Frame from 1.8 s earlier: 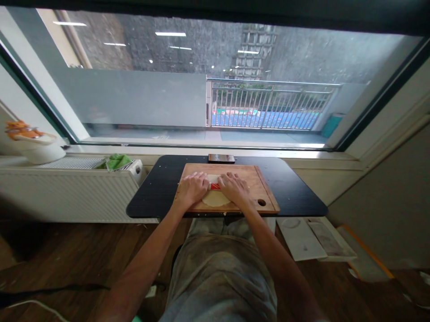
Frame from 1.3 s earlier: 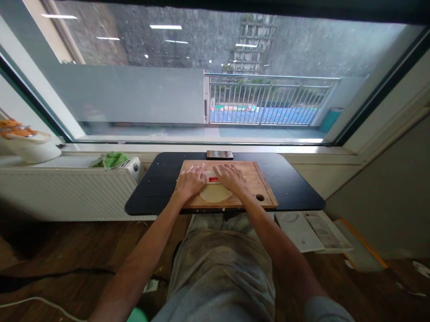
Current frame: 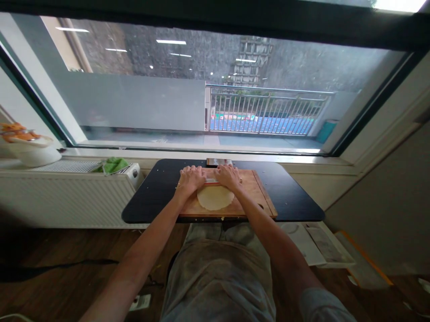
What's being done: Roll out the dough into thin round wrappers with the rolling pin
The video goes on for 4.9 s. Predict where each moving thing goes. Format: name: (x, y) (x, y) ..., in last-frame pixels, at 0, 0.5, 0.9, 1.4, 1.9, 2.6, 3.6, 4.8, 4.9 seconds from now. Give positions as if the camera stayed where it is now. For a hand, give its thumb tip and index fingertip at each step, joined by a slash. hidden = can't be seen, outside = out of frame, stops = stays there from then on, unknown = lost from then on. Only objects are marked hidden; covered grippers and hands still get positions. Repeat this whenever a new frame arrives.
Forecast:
wooden rolling pin with red label: (210, 180) (210, 176) (210, 179) (210, 179) (210, 177) (211, 172) (212, 190) (212, 176) (213, 179)
left hand: (203, 172)/(200, 173) (201, 170)/(198, 167) (201, 168)/(198, 166) (202, 165)/(200, 164) (201, 162)/(200, 159) (203, 164)/(201, 165) (199, 190)/(200, 186) unknown
right hand: (216, 170)/(217, 171) (216, 167)/(217, 168) (217, 166)/(217, 168) (218, 165)/(218, 168) (218, 163)/(218, 165) (218, 166)/(219, 172) (223, 192)/(220, 185) (221, 170)/(219, 160) (223, 171)/(220, 162)

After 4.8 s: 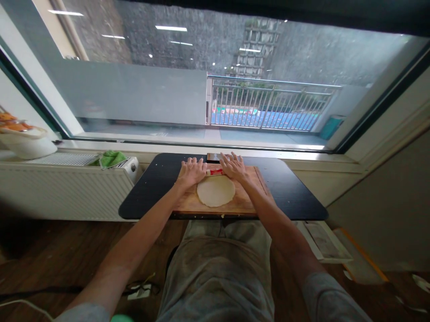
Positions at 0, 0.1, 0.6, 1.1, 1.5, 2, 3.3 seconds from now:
wooden rolling pin with red label: (213, 172) (214, 174) (215, 176) (213, 177) (210, 181) (211, 185) (222, 179)
right hand: (222, 166)/(220, 155) (224, 166)/(221, 157) (227, 173)/(224, 165) (220, 163)/(221, 155) (212, 161)/(216, 154) (198, 167)/(198, 156) (212, 167)/(210, 156)

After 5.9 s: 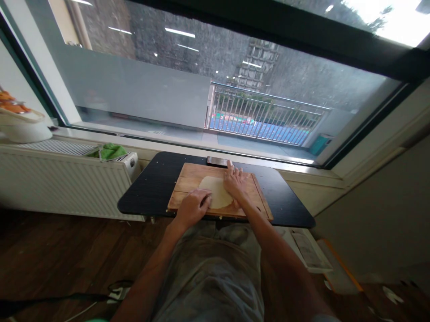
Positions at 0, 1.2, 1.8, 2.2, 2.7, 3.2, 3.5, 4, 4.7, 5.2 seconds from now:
wooden rolling pin with red label: (233, 186) (223, 182) (218, 183) (219, 182) (219, 182) (234, 177) stops
left hand: (209, 198)/(213, 194) (210, 198)/(213, 195) (212, 200)/(214, 197) (211, 200)/(214, 196) (212, 201)/(212, 193) (221, 200)/(220, 187) (228, 192)/(227, 182) (229, 189)/(218, 175) (210, 171)/(205, 171) (201, 181)/(198, 176)
right hand: (225, 173)/(230, 162) (214, 171)/(217, 169) (207, 176)/(206, 170) (213, 177)/(211, 174) (218, 184)/(219, 181) (232, 178)/(233, 175) (232, 178)/(234, 174) (233, 178)/(234, 174) (235, 178)/(236, 174) (235, 177)/(232, 172)

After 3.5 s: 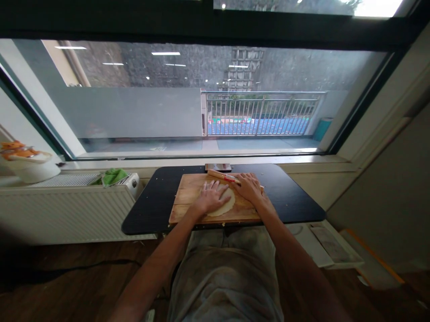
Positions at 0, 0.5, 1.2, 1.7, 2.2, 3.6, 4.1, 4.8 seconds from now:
wooden rolling pin with red label: (235, 182) (236, 181) (236, 181) (234, 180) (219, 198) (220, 186) (216, 192) (218, 184)
flat round dough wrapper: (218, 200) (218, 201) (214, 192) (216, 199) stops
left hand: (230, 196)/(228, 186) (230, 193)/(218, 181) (209, 179)/(203, 179) (201, 190)/(197, 186) (200, 186)/(205, 183) (205, 173)/(203, 175) (206, 184)/(203, 187) (207, 180)/(203, 181)
right hand: (232, 182)/(234, 177) (232, 181)/(233, 177) (235, 181)/(235, 177) (234, 181)/(231, 176) (224, 193)/(222, 194) (232, 172)/(231, 173) (233, 187)/(233, 187) (230, 176)/(233, 178)

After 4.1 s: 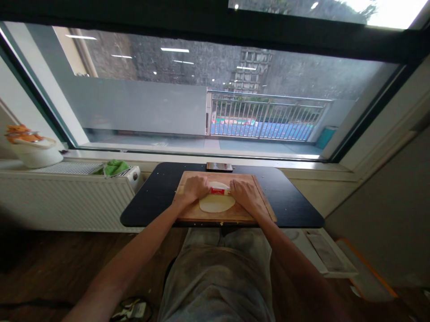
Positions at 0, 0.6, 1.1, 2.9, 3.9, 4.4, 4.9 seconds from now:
right hand: (234, 188)/(233, 189) (231, 177)/(234, 179) unknown

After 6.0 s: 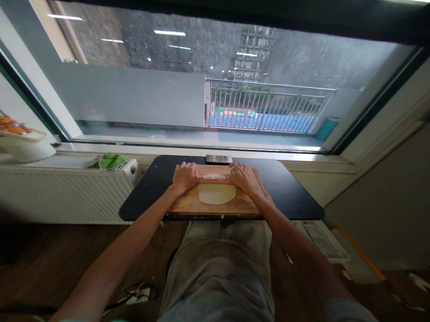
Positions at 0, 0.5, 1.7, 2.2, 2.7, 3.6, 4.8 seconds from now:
wooden rolling pin with red label: (214, 177) (214, 176) (214, 177) (214, 176) (214, 185) stops
left hand: (195, 169)/(194, 171) (196, 165)/(195, 167) (199, 169)/(198, 171) (199, 167)/(199, 169) (200, 182)/(201, 179) (200, 178)/(201, 173) (201, 175)/(202, 171)
right hand: (234, 169)/(229, 167) (233, 164)/(229, 163) (230, 170)/(227, 163) (230, 167)/(228, 161) (232, 183)/(227, 178) (232, 187)/(231, 176) (233, 187)/(230, 184)

